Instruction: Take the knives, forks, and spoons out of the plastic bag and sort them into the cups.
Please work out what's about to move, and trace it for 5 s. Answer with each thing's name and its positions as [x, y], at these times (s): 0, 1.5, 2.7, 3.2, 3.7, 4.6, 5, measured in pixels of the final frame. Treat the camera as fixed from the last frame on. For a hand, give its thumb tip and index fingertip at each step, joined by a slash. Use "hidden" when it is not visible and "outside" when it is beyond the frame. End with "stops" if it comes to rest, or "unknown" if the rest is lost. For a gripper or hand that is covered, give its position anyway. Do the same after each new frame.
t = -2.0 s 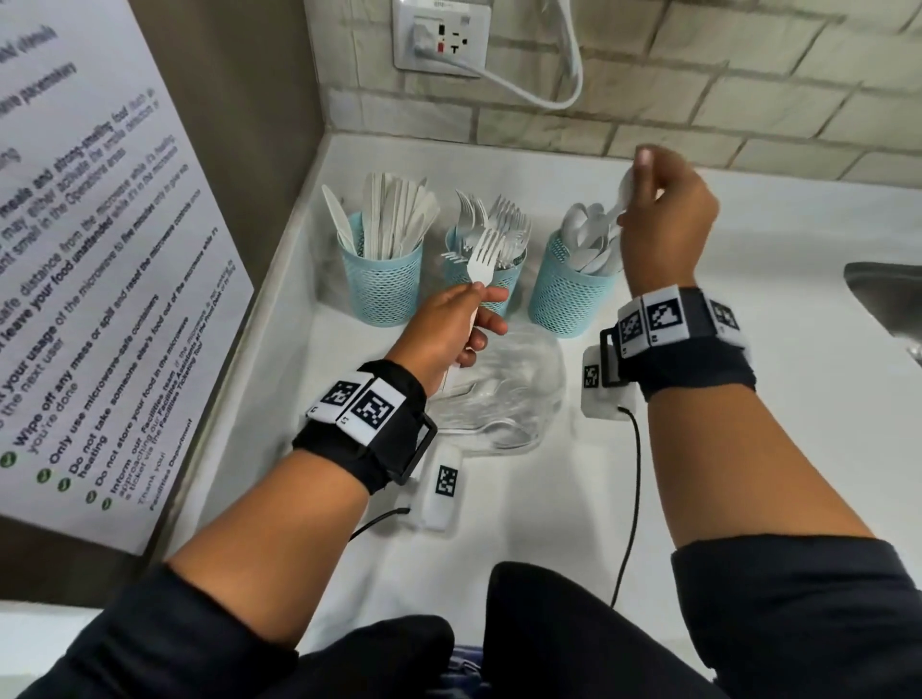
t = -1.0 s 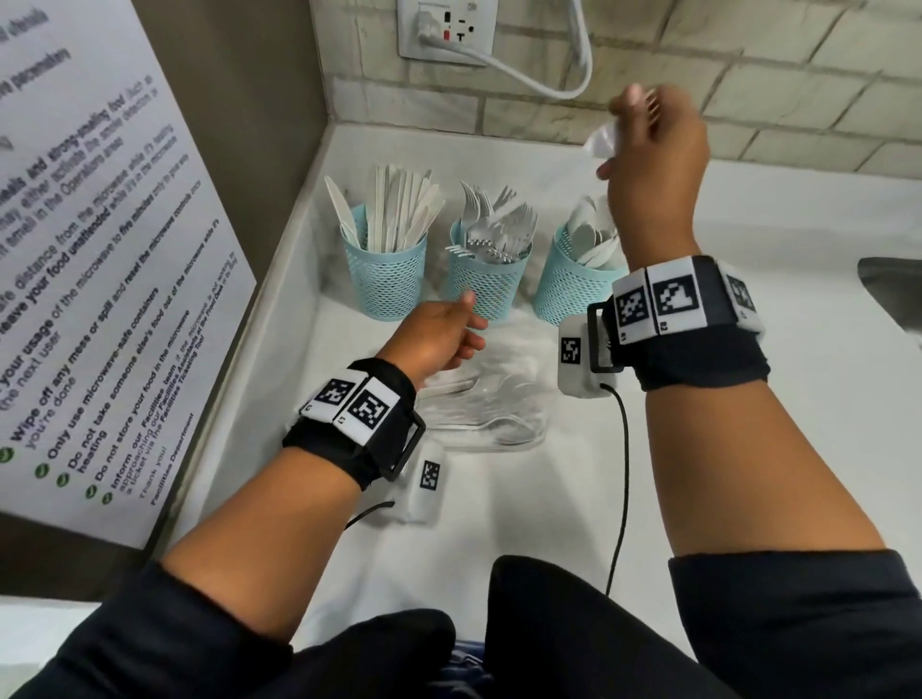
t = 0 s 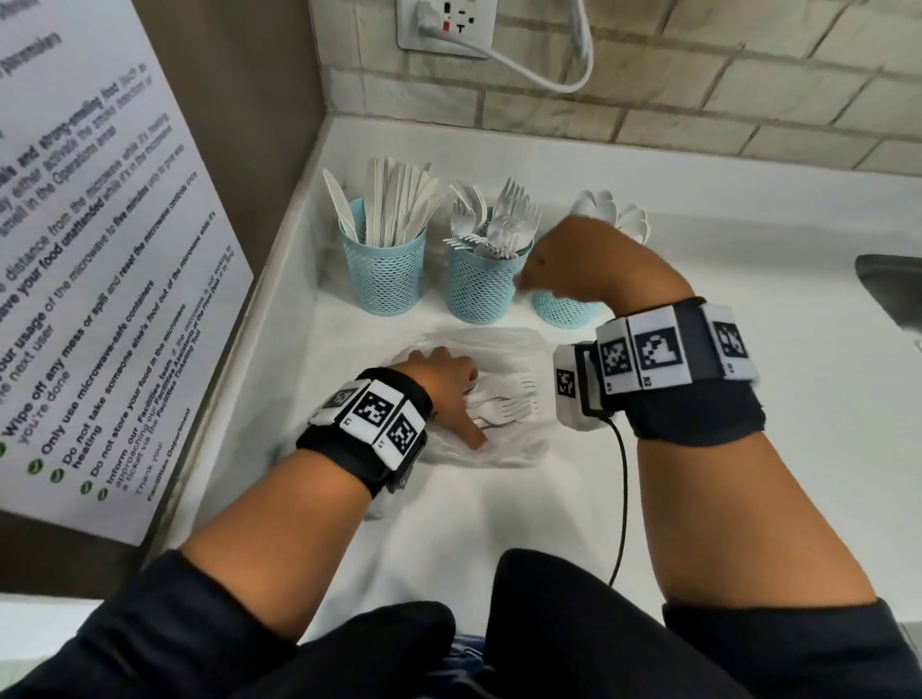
bunch of white plastic forks: [493, 404] [465, 340] [476, 356] [453, 329] [463, 289] [469, 322] [468, 319]
left hand: [483, 446]/[471, 376] [472, 344]/[448, 359] [477, 370]/[468, 370] [474, 368]/[481, 353] [485, 287]/[498, 288] [482, 287]/[516, 313] [482, 277]/[515, 312]
right hand: [515, 279]/[536, 289] [536, 368]/[522, 320] [536, 363]/[529, 314] [573, 351]/[537, 329] [503, 258]/[504, 239] [470, 257]/[474, 245] [484, 253]/[484, 274]

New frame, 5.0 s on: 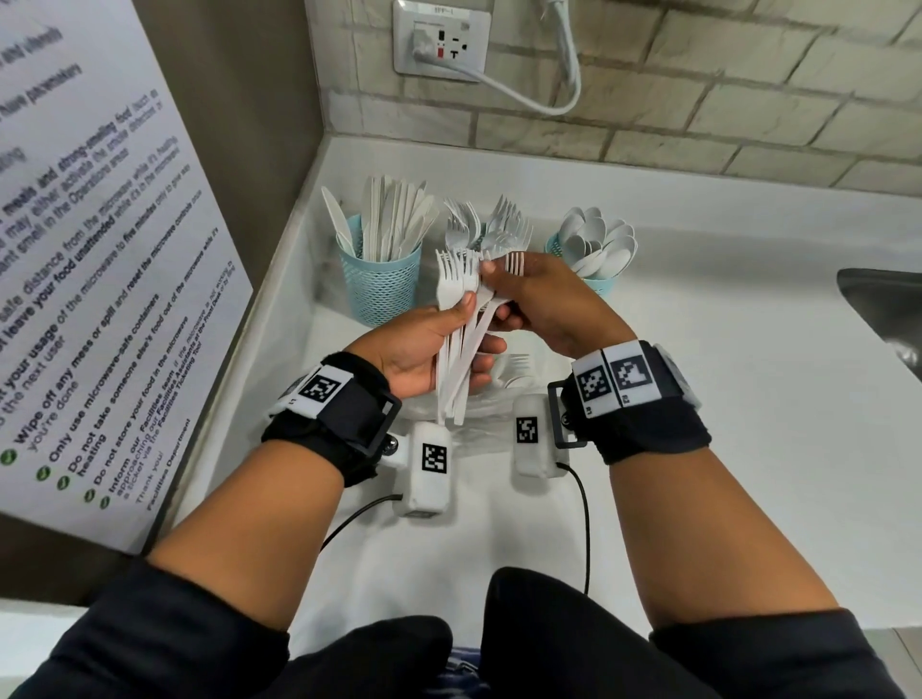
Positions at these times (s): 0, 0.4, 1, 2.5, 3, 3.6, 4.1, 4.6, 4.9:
clear plastic bag: [493, 404] [493, 404] [493, 404] [493, 404] [478, 387] [476, 395] [477, 397] stops
bunch of white plastic forks: [462, 331] [463, 326] [468, 327] [544, 203] [494, 237] [479, 234] hidden hidden hidden
left hand: [476, 290]/[508, 324] [477, 289]/[504, 318] [502, 289]/[505, 327] [455, 282]/[468, 299] [482, 381]/[468, 371] [481, 425]/[467, 375] [474, 401]/[456, 389] [472, 392]/[467, 379] [475, 384]/[477, 372]
right hand: [478, 267]/[478, 287] [499, 254]/[485, 251] [453, 250]/[481, 235] [572, 160]/[570, 167] [490, 203]/[495, 208] [466, 235]/[482, 196] [517, 357]/[520, 355] [538, 372]/[518, 328] [557, 366]/[522, 335]

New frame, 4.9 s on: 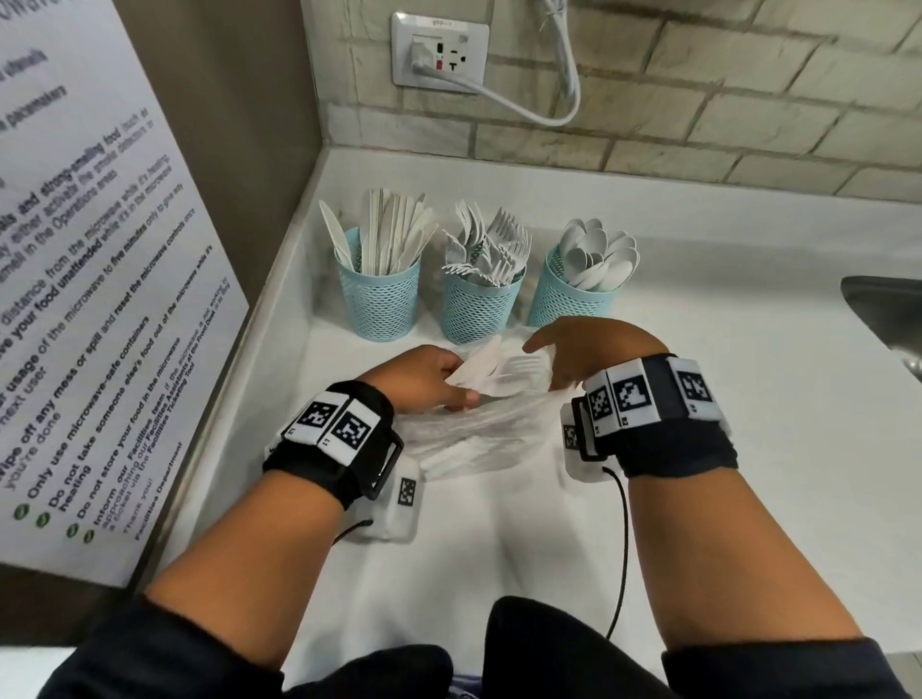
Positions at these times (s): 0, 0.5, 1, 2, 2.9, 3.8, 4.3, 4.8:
pair of white plastic spoons: [468, 383] [471, 343] [471, 325] [472, 322] [481, 306] [490, 292] [535, 265] [580, 256]
white plastic fork: [497, 378] [488, 320] [477, 314] [474, 318] [475, 309] [465, 285] [463, 278] [477, 279]
white plastic knife: [464, 375] [459, 334] [458, 316] [445, 328] [466, 321] [443, 307] [441, 302] [443, 320]
left hand: [475, 400]/[477, 387] [483, 336]/[493, 337] [477, 303]/[490, 303] [477, 303]/[490, 300] [483, 304]/[502, 323] [462, 289]/[467, 288] [459, 280]/[470, 285] [472, 275]/[495, 280]
right hand: [558, 380]/[523, 348] [524, 347]/[533, 313] [486, 284]/[498, 275] [498, 284]/[505, 254] [489, 263]/[503, 246] [498, 258]/[508, 232] [566, 226]/[588, 187] [604, 223]/[593, 201]

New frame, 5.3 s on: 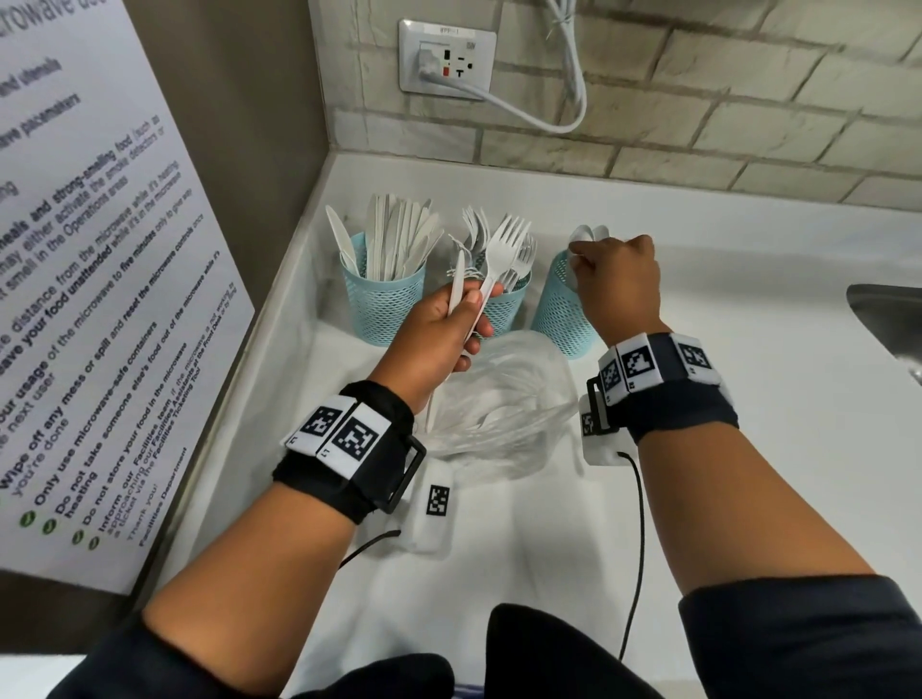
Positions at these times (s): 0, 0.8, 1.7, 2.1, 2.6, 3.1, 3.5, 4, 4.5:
clear plastic bag: [497, 408] [497, 408] [497, 408] [497, 408] [497, 408] [497, 408] [478, 441] [491, 416] [489, 415]
white plastic fork: [486, 290] [519, 247] [488, 258] hidden hidden hidden hidden hidden hidden
white plastic knife: [447, 331] [436, 335] [404, 309] [433, 339] [457, 190] [398, 251] hidden hidden hidden
left hand: [478, 290]/[507, 287] [442, 262]/[485, 285] [346, 236]/[404, 271] [354, 218]/[456, 254] [400, 301]/[420, 300] [440, 376]/[440, 387] [484, 424]/[462, 400] [488, 457]/[466, 411] [458, 411]/[449, 389]
right hand: [588, 249]/[579, 254] [587, 185]/[574, 178] [485, 254]/[465, 221] [410, 260]/[406, 251] [508, 113]/[513, 122] [398, 230]/[391, 231] [486, 347]/[501, 350] [522, 399]/[521, 362] [531, 396]/[527, 362]

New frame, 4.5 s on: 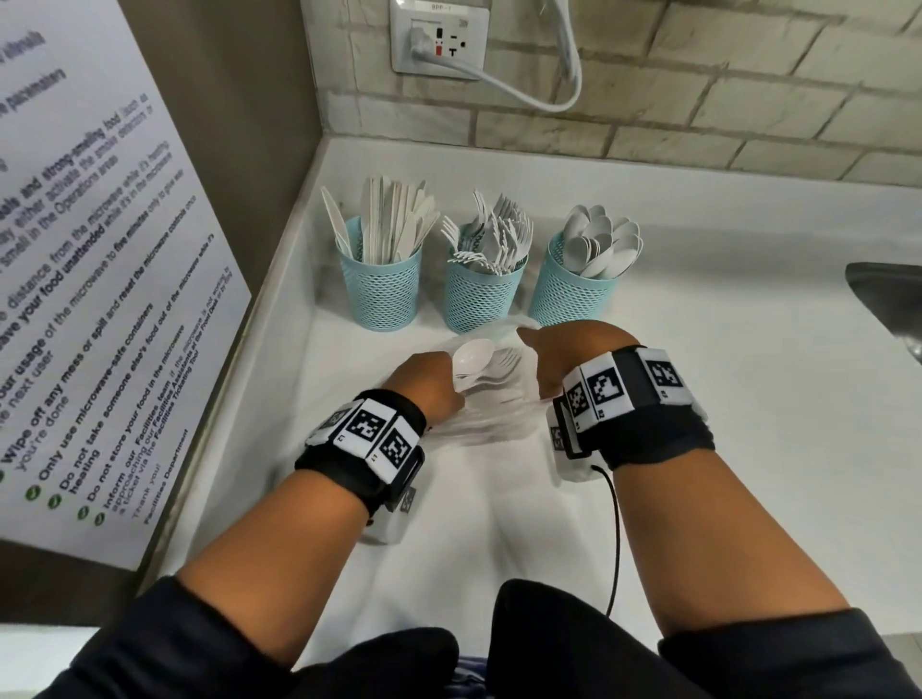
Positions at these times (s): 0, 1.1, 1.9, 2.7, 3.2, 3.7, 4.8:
white plastic spoon: hidden [484, 316] [502, 289] [594, 227] hidden hidden hidden
white plastic spoon: [464, 366] [448, 316] [437, 316] [452, 318] [464, 317] [476, 311] [620, 174]
white plastic fork: [487, 372] [465, 319] [457, 316] [458, 315] [462, 285] [457, 279] [456, 235]
left hand: [457, 393]/[447, 373] [478, 321]/[486, 312] [472, 303]/[488, 297] [464, 288]/[491, 309] [484, 278]/[484, 293] [493, 288]/[477, 281] [466, 233]/[482, 207]
right hand: [530, 377]/[525, 344] [505, 270]/[502, 259] [551, 217]/[535, 227] [614, 168]/[603, 180] [537, 166]/[539, 208] [503, 263]/[501, 252] [673, 107]/[665, 116]

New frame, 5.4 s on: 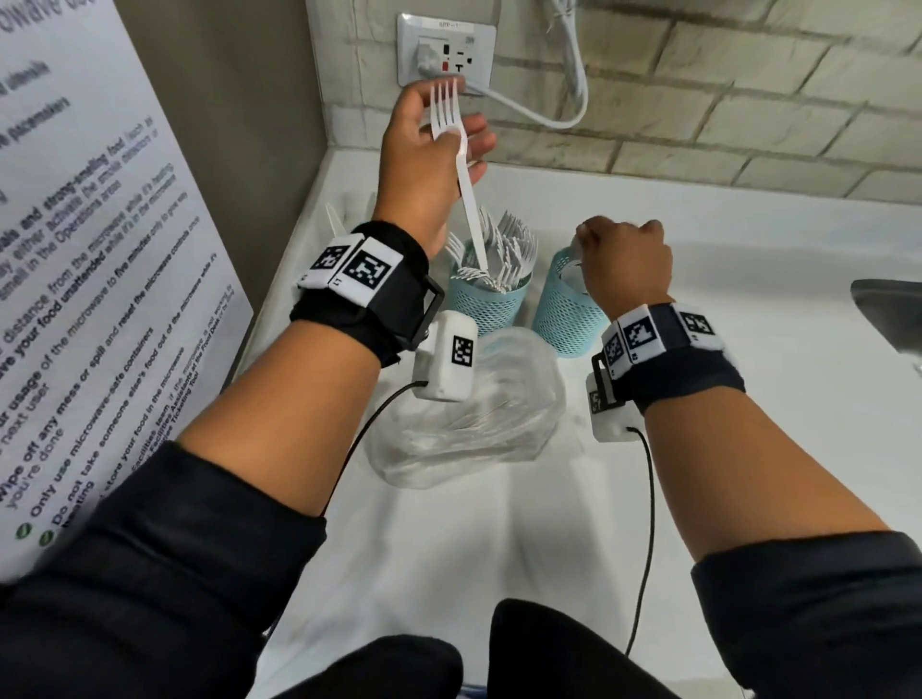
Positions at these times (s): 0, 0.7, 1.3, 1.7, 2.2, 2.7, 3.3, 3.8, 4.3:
clear plastic bag: [473, 409] [473, 409] [473, 409] [496, 406] [493, 400] [491, 407] stops
white plastic fork: [464, 176] [498, 231] hidden hidden hidden hidden hidden hidden hidden
bunch of white plastic knives: hidden hidden hidden hidden hidden [466, 369] [438, 313] [462, 341] [454, 328]
left hand: [452, 135]/[463, 89] [498, 176]/[512, 164] [497, 245]/[507, 257] [493, 423]/[469, 399] [480, 435]/[466, 413] [465, 396]/[460, 396] [458, 294]/[467, 292] [482, 320]/[502, 328] [473, 286]/[505, 326]
right hand: [593, 218]/[591, 226] [576, 235]/[581, 225] [518, 330]/[528, 331] [529, 432]/[522, 377] [519, 434]/[520, 330] [545, 418]/[530, 353] [509, 393]/[528, 344] [476, 297]/[486, 308] [453, 277]/[450, 272]

